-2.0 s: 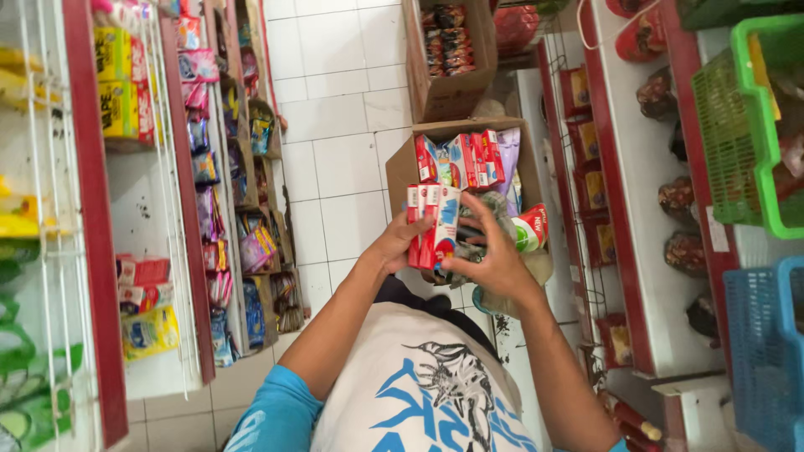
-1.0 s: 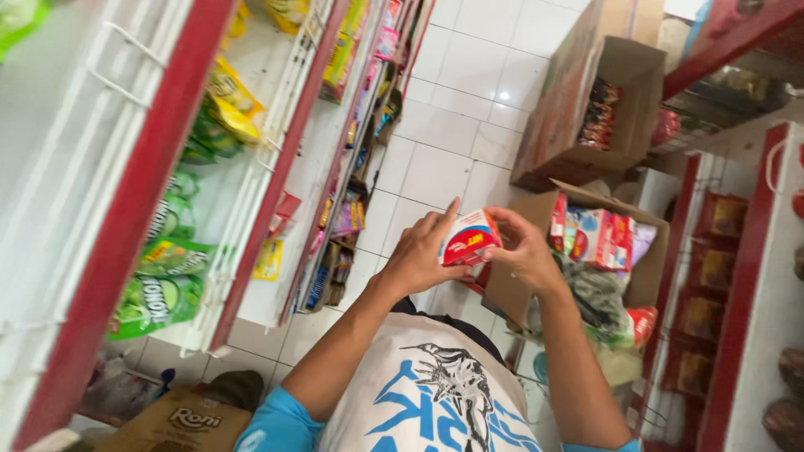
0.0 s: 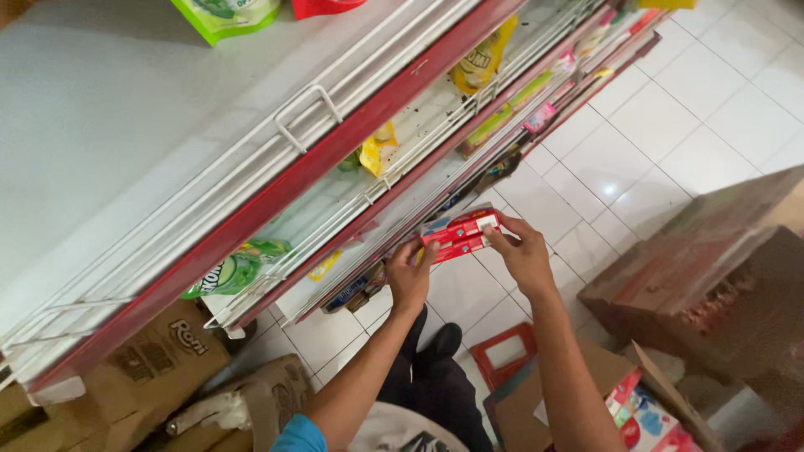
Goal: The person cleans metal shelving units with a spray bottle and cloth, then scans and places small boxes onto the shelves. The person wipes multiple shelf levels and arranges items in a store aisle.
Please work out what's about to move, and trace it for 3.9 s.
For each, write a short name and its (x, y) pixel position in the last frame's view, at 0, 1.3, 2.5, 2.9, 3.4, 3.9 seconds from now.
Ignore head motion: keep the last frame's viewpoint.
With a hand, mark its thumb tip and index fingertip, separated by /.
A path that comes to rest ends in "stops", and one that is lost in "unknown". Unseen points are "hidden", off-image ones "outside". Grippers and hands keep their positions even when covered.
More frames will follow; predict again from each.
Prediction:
red and white HIT boxes: (460, 235) (435, 155) (419, 179) stops
left hand: (435, 243)/(431, 238) (437, 184)/(420, 148) (558, 353)/(568, 337) outside outside outside
right hand: (486, 228)/(492, 213) (450, 128)/(469, 116) (562, 333)/(557, 328) outside outside outside

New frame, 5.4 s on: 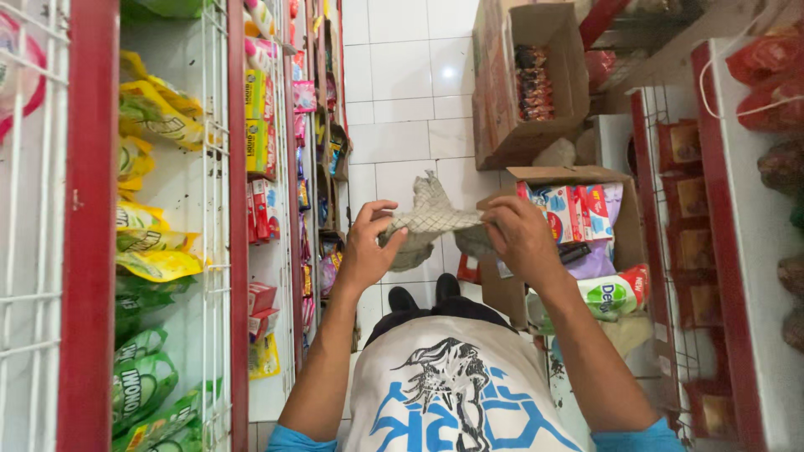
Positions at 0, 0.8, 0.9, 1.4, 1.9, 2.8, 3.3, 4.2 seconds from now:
red and white HIT boxes: (529, 200) (529, 200) (529, 200) (529, 200) (529, 200) (529, 200) (507, 197) (505, 199)
grey-green checkered cloth: (430, 218) (388, 192) (392, 162) (400, 73) (438, 157) (521, 210) (546, 225) (532, 215)
left hand: (405, 233)/(398, 226) (345, 145)/(354, 141) (337, 125)/(347, 119) (340, 52)/(329, 45) (445, 105)/(438, 98) (522, 187)/(525, 166) (537, 170)/(537, 165) (527, 172)/(528, 166)
right hand: (486, 228)/(486, 219) (382, 167)/(376, 181) (396, 93)/(392, 70) (399, 4)/(401, 2) (453, 108)/(461, 95) (529, 197)/(561, 187) (584, 181)/(592, 175) (544, 213)/(563, 192)

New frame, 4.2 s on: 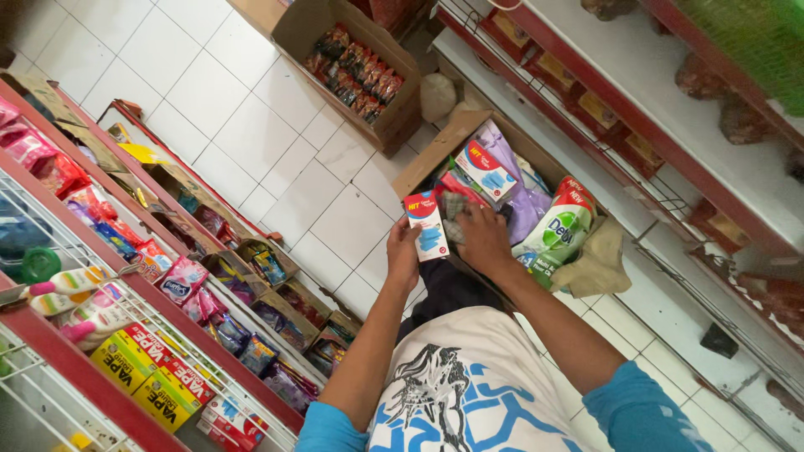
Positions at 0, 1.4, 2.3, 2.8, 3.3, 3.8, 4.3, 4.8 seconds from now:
red and white HIT boxes: (426, 226) (405, 224) (439, 252) (437, 286) (441, 310) (445, 300) (445, 286) (454, 276)
grey-green checkered cloth: (457, 213) (417, 240) (457, 227) stops
black handheld barcode scanner: (505, 216) (505, 216) (497, 247) (510, 289) (528, 370) (525, 373) (516, 276) (496, 269)
left hand: (418, 226)/(415, 214) (401, 236)/(406, 233) (430, 254)/(439, 254) (422, 298)/(445, 290) (432, 338)/(451, 326) (440, 328)/(451, 313) (441, 299)/(447, 287) (458, 308)/(434, 287)
right hand: (463, 248)/(460, 218) (434, 274)/(428, 234) (496, 262)/(487, 257) (534, 317)/(532, 286) (543, 403)/(530, 374) (546, 404)/(530, 376) (522, 306)/(523, 282) (495, 288)/(501, 249)

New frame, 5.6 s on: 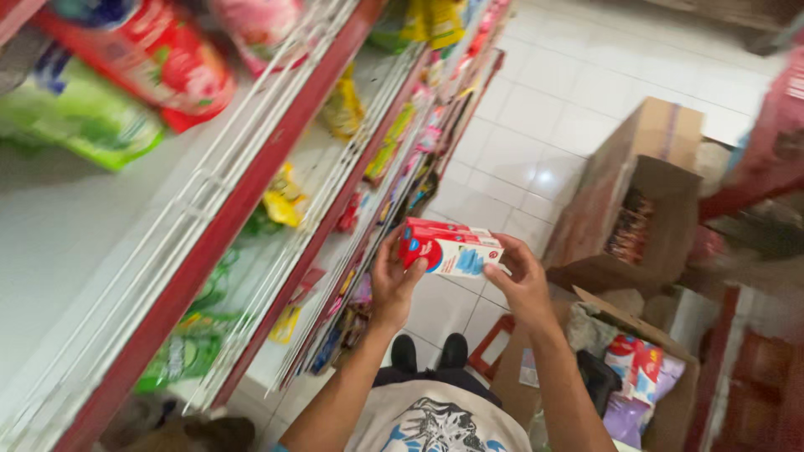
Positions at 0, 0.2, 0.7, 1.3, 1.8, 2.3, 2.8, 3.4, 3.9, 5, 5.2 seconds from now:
red and white HIT boxes: (450, 249) (424, 250) (369, 254) (370, 221) (361, 194) (359, 197) (360, 195) (350, 183) (346, 187) (323, 200) (323, 200)
left hand: (426, 263)/(404, 227) (384, 274)/(358, 247) (325, 292)/(311, 277) (336, 246)/(321, 236) (333, 211)/(318, 203) (335, 202)/(316, 190) (339, 197)/(310, 185) (324, 185)/(312, 179) (333, 191)/(315, 175) (385, 203)/(381, 195) (463, 249)/(464, 249)
right hand: (484, 270)/(495, 237) (446, 262)/(446, 244) (372, 258)/(368, 237) (370, 208)/(366, 192) (361, 174)/(353, 154) (355, 175)/(344, 151) (354, 173)/(346, 149) (344, 158)/(341, 136) (345, 157)/(341, 144) (398, 187)/(396, 185) (474, 243)/(471, 242)

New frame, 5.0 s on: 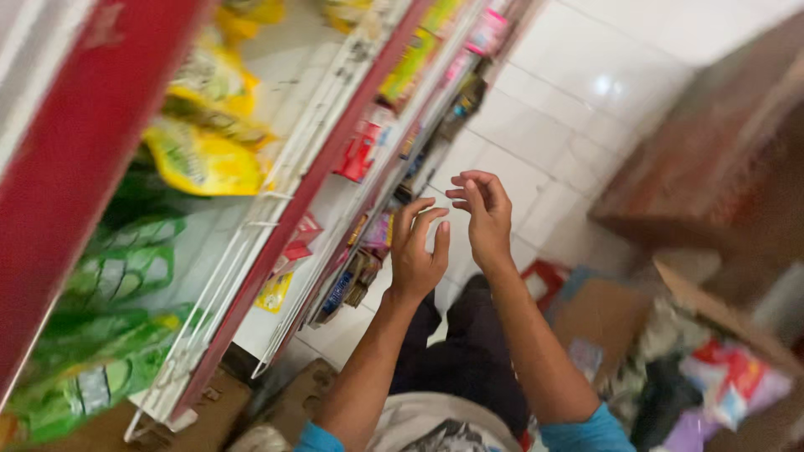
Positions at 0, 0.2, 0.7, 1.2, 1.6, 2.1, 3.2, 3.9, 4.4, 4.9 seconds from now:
red and white HIT boxes: (726, 379) (726, 379) (726, 379) (733, 377) (780, 418) (740, 382) (619, 322) (720, 426) outside outside
grey-green checkered cloth: (660, 345) (660, 345) (660, 345) (660, 345) (660, 345) (660, 345) (660, 345) outside outside outside
left hand: (448, 222)/(443, 207) (569, 304)/(569, 302) (641, 408)/(687, 404) (681, 413)/(724, 400) (702, 397)/(714, 367) (689, 396)/(725, 371) (629, 335)/(622, 326) outside/(735, 439) outside outside
right hand: (470, 185)/(466, 179) (583, 280)/(576, 276) (693, 443)/(701, 446) (711, 395)/(767, 409) (782, 448)/outside (731, 409)/(803, 439) (628, 351)/(637, 340) outside outside outside

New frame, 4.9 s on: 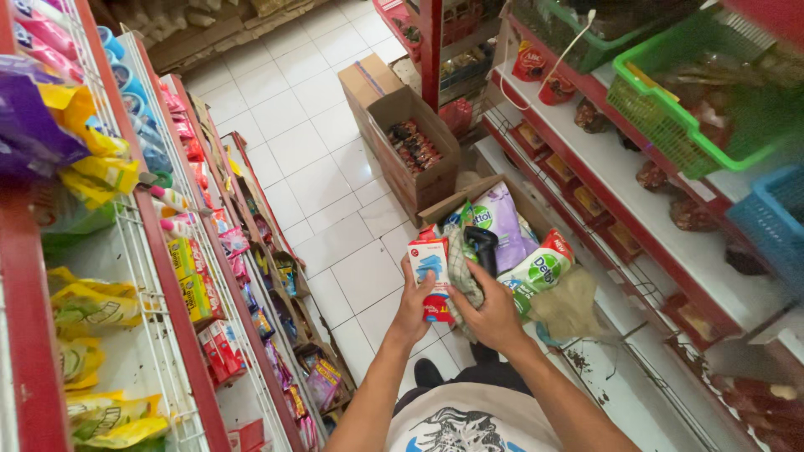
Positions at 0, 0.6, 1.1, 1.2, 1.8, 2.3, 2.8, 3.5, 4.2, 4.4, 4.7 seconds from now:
red and white HIT boxes: (433, 274) (469, 235) (479, 234) (485, 242) (439, 264) (444, 266) (441, 252) (464, 233) (481, 218) (493, 215) (481, 217)
grey-green checkered cloth: (462, 270) (516, 226) (540, 216) (525, 224) (526, 220) (516, 213) (516, 213) (516, 213) hidden hidden hidden
black handheld barcode scanner: (482, 246) (482, 246) (482, 246) (482, 246) (482, 246) (480, 234) (476, 225) (517, 280) (509, 229) (521, 227) (520, 234)
left hand: (431, 273)/(425, 251) (476, 241)/(468, 231) (460, 226)/(481, 226) (463, 231)/(485, 227) (412, 258)/(436, 255) (429, 260)/(443, 260) (422, 251)/(441, 247) (444, 222)/(464, 228) (487, 210)/(477, 200) (478, 213)/(478, 194) (484, 216)/(476, 197)
right hand: (451, 291)/(464, 261) (515, 271)/(511, 234) (539, 242)/(536, 214) (520, 252)/(516, 222) (528, 237)/(531, 221) (478, 258)/(500, 230) (491, 239)/(489, 238) (537, 286)/(531, 267) (502, 241)/(510, 226) (512, 234)/(523, 222) (514, 243)/(519, 230)

